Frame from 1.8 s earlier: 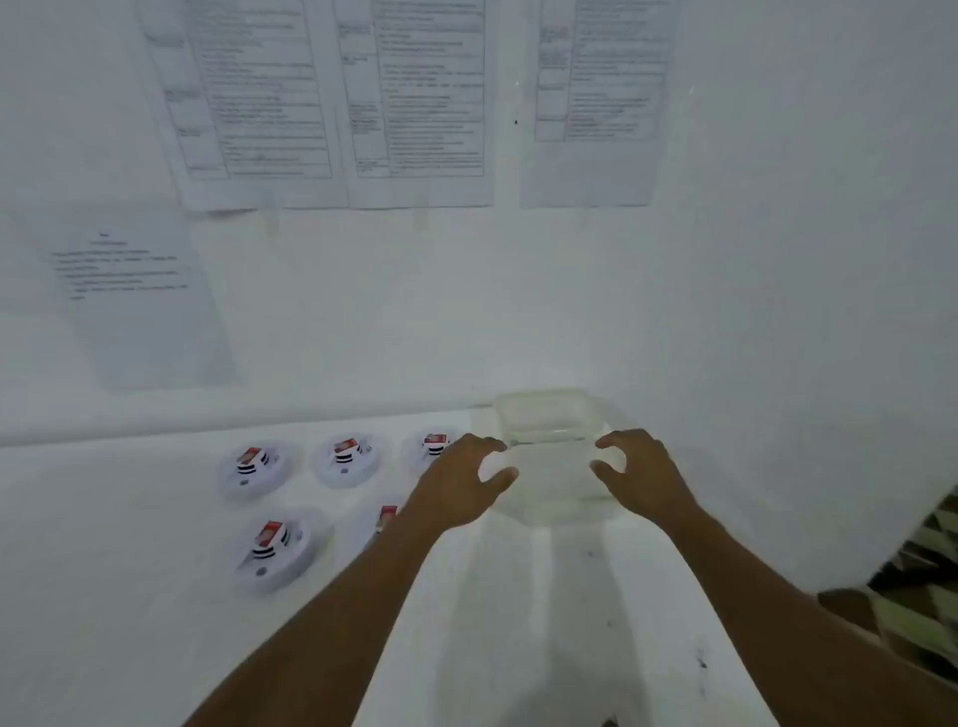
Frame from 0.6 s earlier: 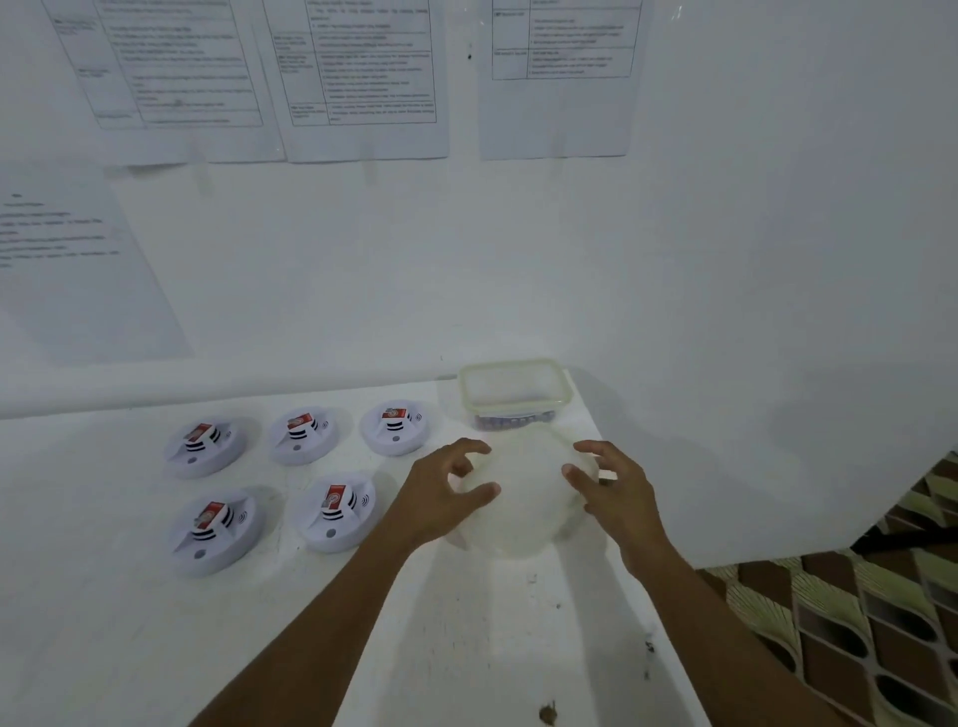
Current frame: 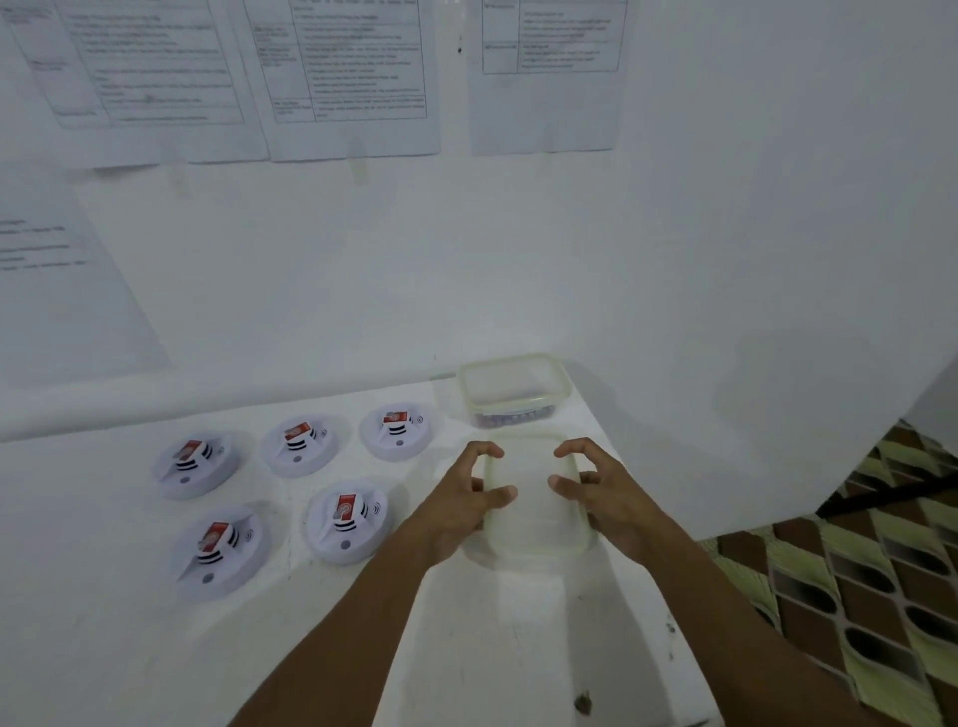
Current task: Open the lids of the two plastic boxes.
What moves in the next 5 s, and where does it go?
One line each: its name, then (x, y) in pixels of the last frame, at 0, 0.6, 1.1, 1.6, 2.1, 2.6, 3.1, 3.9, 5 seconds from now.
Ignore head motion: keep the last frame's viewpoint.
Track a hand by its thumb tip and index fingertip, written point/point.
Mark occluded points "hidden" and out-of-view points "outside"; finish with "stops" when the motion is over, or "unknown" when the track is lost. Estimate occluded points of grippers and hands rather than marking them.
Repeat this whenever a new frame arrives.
large clear plastic box: (534, 513) (532, 498) (534, 494) (532, 484) (516, 462) (548, 481) stops
large green-rimmed lid: (534, 493) (527, 482) (527, 473) (535, 424) (643, 436) (555, 499) (553, 488) stops
left hand: (522, 490)/(510, 459) (501, 457)/(467, 405) (476, 463)/(442, 443) (442, 400)/(458, 396) (498, 511)/(458, 416) (535, 518)/(491, 424) (486, 397)/(452, 377) (483, 379)/(466, 347) (494, 363)/(456, 343)
right hand: (548, 479)/(552, 460) (551, 450)/(553, 416) (576, 462)/(584, 428) (614, 389)/(611, 379) (695, 434)/(704, 391) (625, 443)/(613, 431) (590, 387)/(586, 378) (547, 354)/(563, 344) (512, 371)/(519, 328)

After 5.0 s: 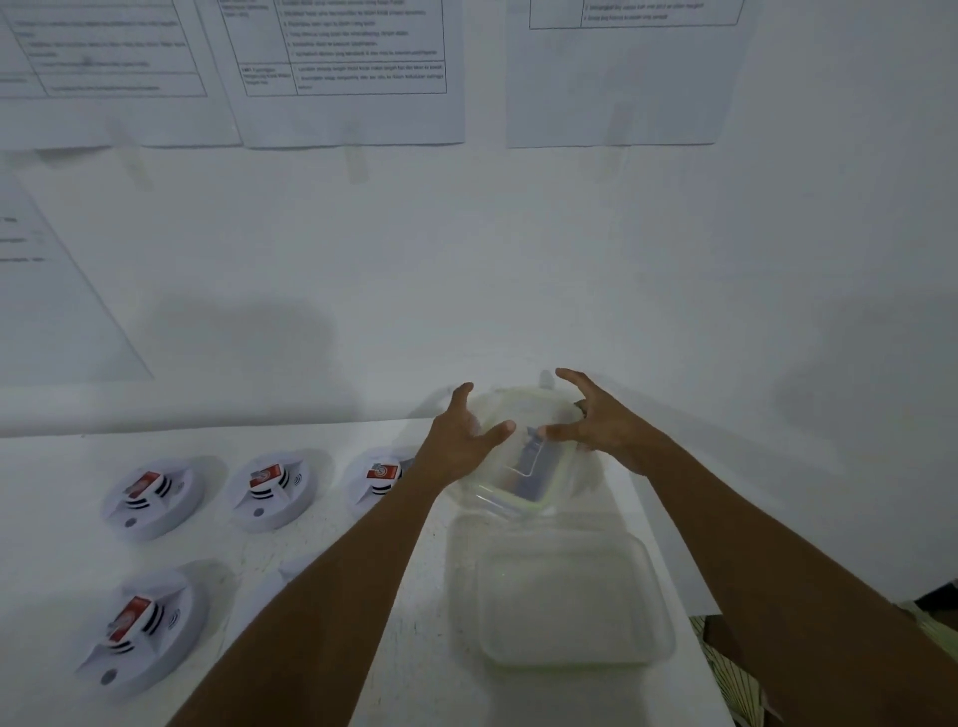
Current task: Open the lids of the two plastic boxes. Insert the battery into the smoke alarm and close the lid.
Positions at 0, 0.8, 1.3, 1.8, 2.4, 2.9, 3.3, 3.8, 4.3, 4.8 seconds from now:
large clear plastic box: (566, 591) (566, 591) (566, 591) (566, 591) (566, 591) (566, 591) (567, 599) (563, 563) stops
small clear box of batteries: (524, 468) (535, 470) (536, 459) (504, 430) (552, 466) (547, 456) stops
small green-rimmed lid: (524, 442) (556, 412) (705, 435) (615, 465) (546, 480) stops
white round smoke alarm: (277, 588) (277, 588) (277, 588) (277, 588) (277, 588) (277, 588) (277, 588) (277, 588) (301, 618) (289, 618)
left hand: (514, 420)/(472, 383) (454, 370)/(467, 363) (523, 493)/(491, 395) (490, 471)/(453, 378) (520, 483)/(483, 427) (502, 488)/(480, 445) (497, 621)/(479, 552) (493, 571)/(474, 515) (282, 711)/(284, 594) (249, 673)/(266, 601)
right hand: (536, 434)/(554, 372) (635, 386)/(648, 367) (777, 423)/(810, 365) (674, 455)/(693, 401) (619, 463)/(616, 437) (627, 471)/(622, 450) (660, 605)/(652, 567) (651, 540)/(643, 513) (379, 667)/(367, 641) (305, 663)/(309, 597)

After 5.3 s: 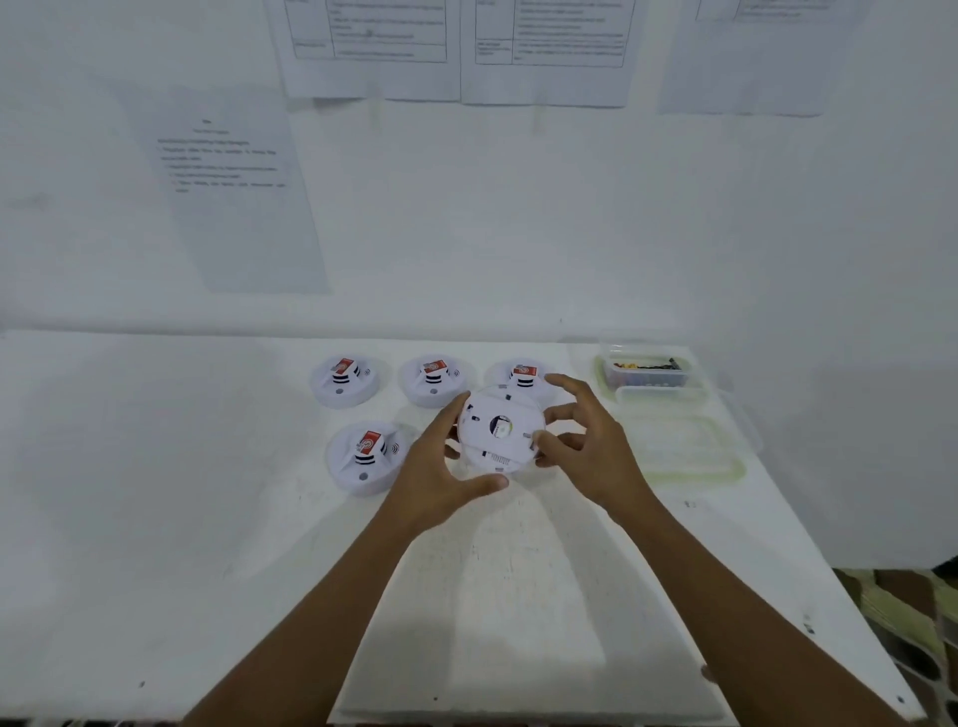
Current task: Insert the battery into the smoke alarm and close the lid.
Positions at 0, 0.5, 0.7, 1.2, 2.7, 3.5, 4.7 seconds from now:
white round smoke alarm: (500, 430) (502, 430) (504, 428) (491, 430) (474, 423) (485, 425) (570, 412)
white alarm back cover plate: (500, 429) (502, 429) (506, 428) (496, 427) (523, 480) stops
black and red battery: hidden hidden hidden hidden (469, 400) (498, 400) (636, 436)
blue and red battery: hidden hidden hidden hidden (473, 411) hidden (574, 399)
left hand: (513, 474)/(476, 396) (497, 476)/(478, 392) (494, 477)/(479, 389) (506, 478)/(485, 390) (488, 473)/(471, 385) (505, 465)/(484, 393) (584, 462)/(566, 373)
right hand: (534, 434)/(545, 378) (522, 438)/(530, 406) (521, 431)/(533, 401) (489, 441)/(509, 397) (509, 413)/(507, 398) (492, 400)/(514, 396) (653, 425)/(641, 424)

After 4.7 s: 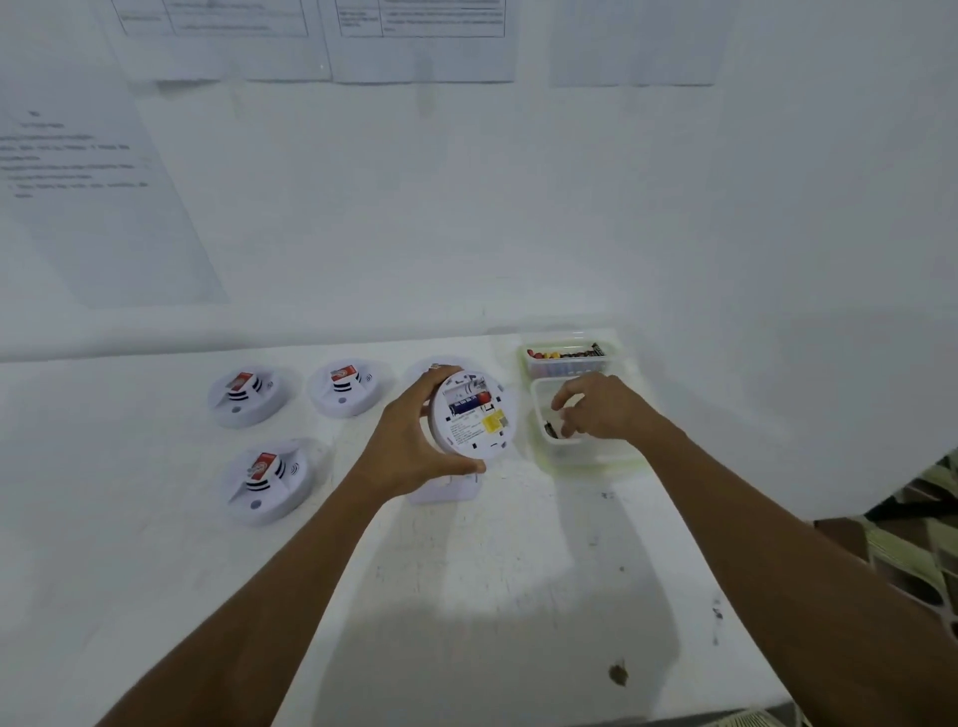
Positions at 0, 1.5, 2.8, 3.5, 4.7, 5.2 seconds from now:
white round smoke alarm: (472, 415) (489, 397) (483, 353) (482, 347) (471, 343) (479, 362)
blue and red battery: (470, 402) (533, 367) (558, 429) stops
red battery: hidden hidden (534, 355) (481, 341) (469, 332) (476, 350)
left hand: (486, 467)/(465, 373) (506, 446)/(480, 359) (498, 391)/(474, 324) (502, 387)/(477, 313) (486, 383)/(461, 312) (497, 402)/(470, 329)
right hand: (567, 417)/(557, 416) (547, 353)/(552, 349) (539, 351)/(539, 349) (500, 329)/(498, 328) (536, 357)/(532, 350) (508, 318)/(507, 314)

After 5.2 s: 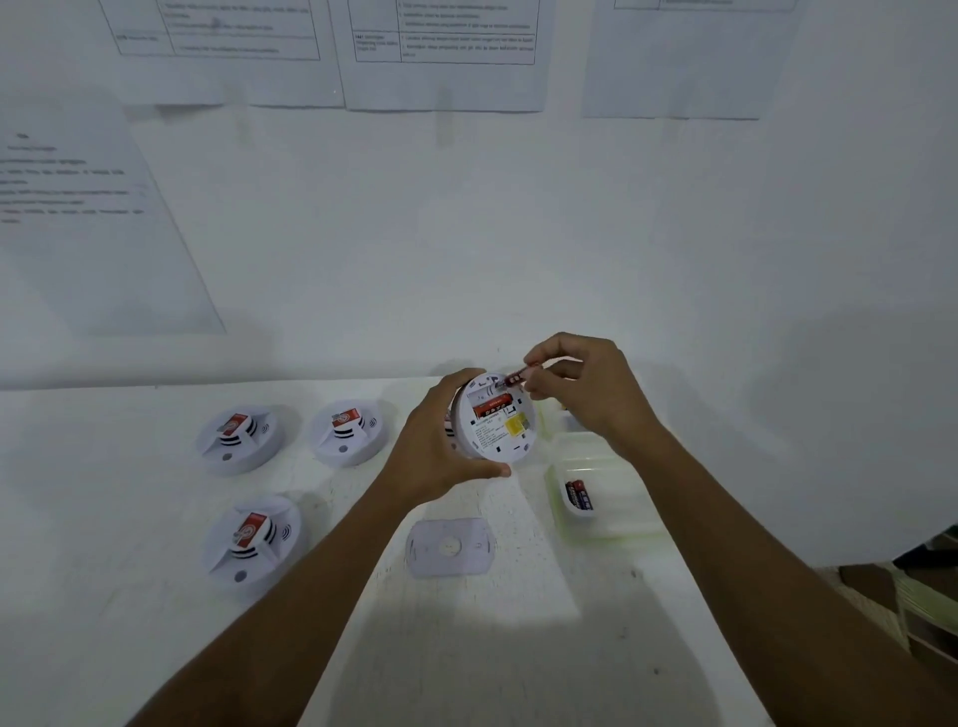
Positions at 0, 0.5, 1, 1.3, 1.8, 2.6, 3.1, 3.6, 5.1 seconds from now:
white round smoke alarm: (495, 418) (467, 451) (429, 497) (412, 506) (360, 509) (395, 531) (389, 539) (381, 521) (398, 506)
white alarm back cover plate: (451, 547) (451, 547) (451, 547) (451, 547) (444, 547) (420, 515) (409, 523) (402, 505) (416, 488)
red battery: (493, 405) (469, 433) (427, 484) (410, 493) (358, 492) hidden hidden hidden hidden
red battery: (516, 378) (465, 422) (423, 469) (410, 475) (355, 478) hidden hidden hidden hidden
left hand: (515, 465)/(486, 380) (497, 503)/(461, 404) (445, 551)/(422, 452) (429, 563)/(409, 457) (372, 575)/(356, 457) (416, 595)/(387, 478) (414, 601)/(387, 484) (415, 580)/(379, 459) (430, 560)/(389, 447)
right hand: (530, 373)/(530, 367) (443, 438)/(472, 375) (411, 464)/(439, 410) (397, 472)/(420, 422) (433, 581)/(424, 515) (391, 542)/(412, 494) (373, 547)/(400, 503) (370, 519)/(394, 485) (381, 495)/(406, 456)

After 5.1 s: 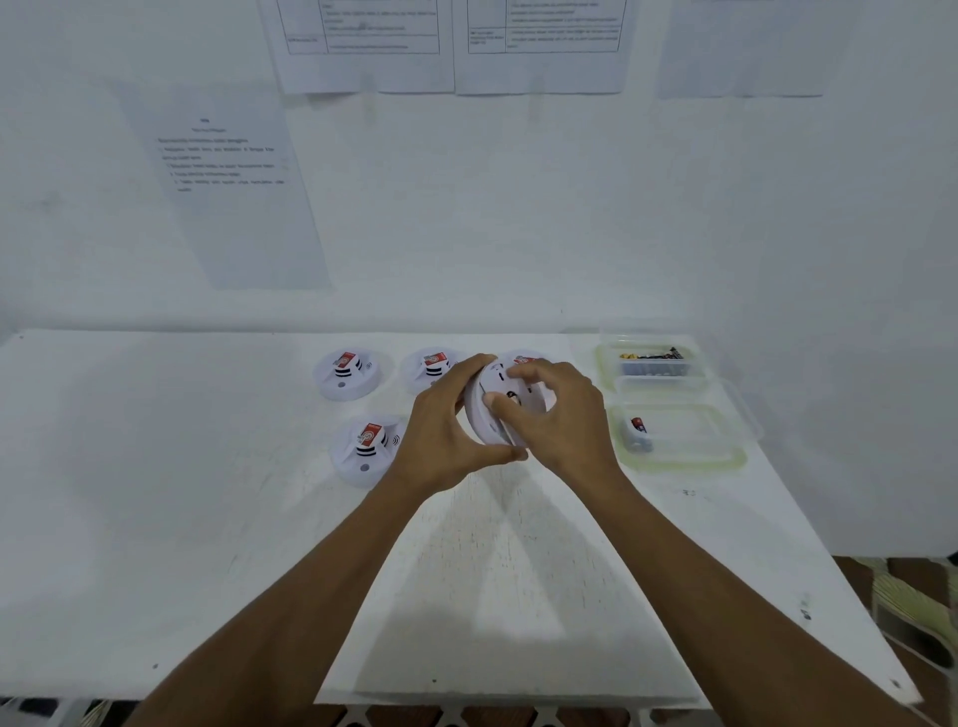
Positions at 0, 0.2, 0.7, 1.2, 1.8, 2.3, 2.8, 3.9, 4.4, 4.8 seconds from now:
white round smoke alarm: (503, 405) (505, 405) (513, 398) (502, 392) (512, 411) (516, 447) (514, 457) stops
left hand: (529, 445)/(495, 361) (527, 446)/(495, 360) (535, 442)/(503, 359) (524, 427)/(487, 357) (497, 404)/(488, 369) (503, 451)/(496, 411) (500, 462)/(494, 421) stops
right hand: (491, 394)/(507, 369) (488, 396)/(508, 368) (497, 384)/(521, 362) (526, 374)/(514, 372) (522, 440)/(537, 379) (520, 470)/(535, 418) (514, 480)/(531, 430) (531, 469)/(532, 434) stops

